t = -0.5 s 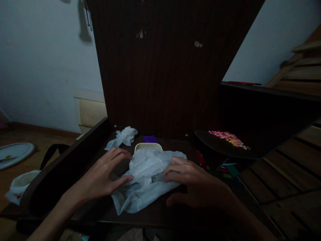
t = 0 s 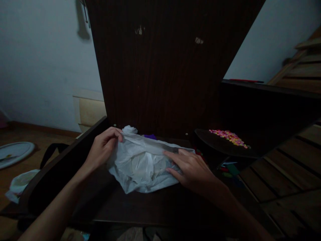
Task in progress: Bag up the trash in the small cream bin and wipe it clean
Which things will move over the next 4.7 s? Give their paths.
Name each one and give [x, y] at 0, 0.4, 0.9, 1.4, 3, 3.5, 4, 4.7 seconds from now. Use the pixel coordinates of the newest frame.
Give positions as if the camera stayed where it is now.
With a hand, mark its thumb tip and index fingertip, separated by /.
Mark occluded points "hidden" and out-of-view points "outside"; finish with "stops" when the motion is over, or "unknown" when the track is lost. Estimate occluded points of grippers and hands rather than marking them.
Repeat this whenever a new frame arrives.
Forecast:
white plastic bag: [146, 164] [147, 159] [146, 175] [147, 171] [144, 177] [146, 180] [145, 179] [145, 177]
left hand: [118, 136]/[121, 140] [135, 135]/[132, 126] [140, 155]/[141, 152] [145, 173]/[150, 164] [144, 162]/[145, 146] [143, 166]/[145, 147] [145, 175]/[142, 145] [139, 179]/[135, 144]
right hand: [168, 168]/[164, 154] [169, 172]/[163, 153] [165, 188]/[160, 158] [161, 179]/[163, 162] unknown

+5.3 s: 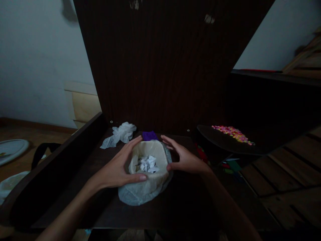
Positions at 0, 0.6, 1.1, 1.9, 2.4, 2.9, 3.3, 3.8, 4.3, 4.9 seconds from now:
white plastic bag: [145, 181] [146, 181] [145, 181] [146, 179] [147, 180] [147, 179] [147, 175] [144, 172] stops
left hand: [145, 178]/[141, 139] [144, 183]/[140, 141] [145, 183]/[140, 141] [146, 195]/[143, 145] [147, 179]/[143, 168] [146, 185]/[145, 158] [127, 189]/[129, 168] [115, 179]/[119, 170] [126, 181]/[127, 177] [125, 174]/[126, 160]
right hand: [166, 171]/[162, 137] [170, 153]/[161, 145] [144, 173]/[143, 172] [147, 170]/[142, 160] [160, 187]/[164, 163] [166, 174]/[169, 172] [164, 187]/[165, 182] [164, 180]/[165, 172] [167, 173]/[165, 172] [170, 173]/[168, 159]

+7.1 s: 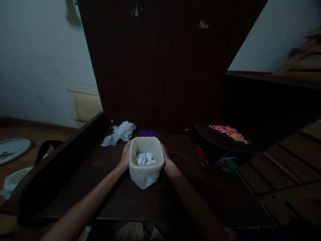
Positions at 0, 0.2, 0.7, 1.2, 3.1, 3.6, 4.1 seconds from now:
left hand: [136, 142]/[136, 144] [127, 147]/[126, 146] [128, 164]/[122, 152] [125, 162]/[129, 156] unknown
right hand: [157, 141]/[153, 144] [160, 143]/[155, 145] [161, 154]/[160, 145] [167, 148]/[163, 145] [161, 142]/[159, 137] [160, 143]/[161, 148] [160, 142]/[156, 142]

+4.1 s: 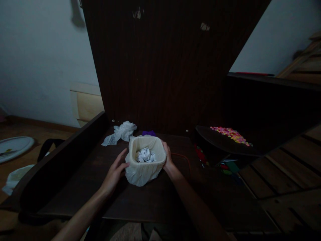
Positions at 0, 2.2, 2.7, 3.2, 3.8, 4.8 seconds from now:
brown bin rim ring: [181, 165] [181, 165] [181, 165] [181, 165] [180, 168] [144, 150]
left hand: [129, 160]/[126, 149] [135, 172]/[129, 142] [144, 173]/[144, 148] [145, 174]/[142, 145] [145, 173]/[142, 146] [147, 174]/[138, 142]

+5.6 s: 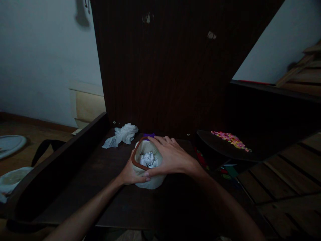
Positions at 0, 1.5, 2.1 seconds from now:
left hand: [151, 180]/[147, 150] [151, 179]/[142, 145] [151, 178]/[144, 146]
right hand: [146, 179]/[147, 138] [142, 179]/[140, 142] [138, 172]/[145, 139]

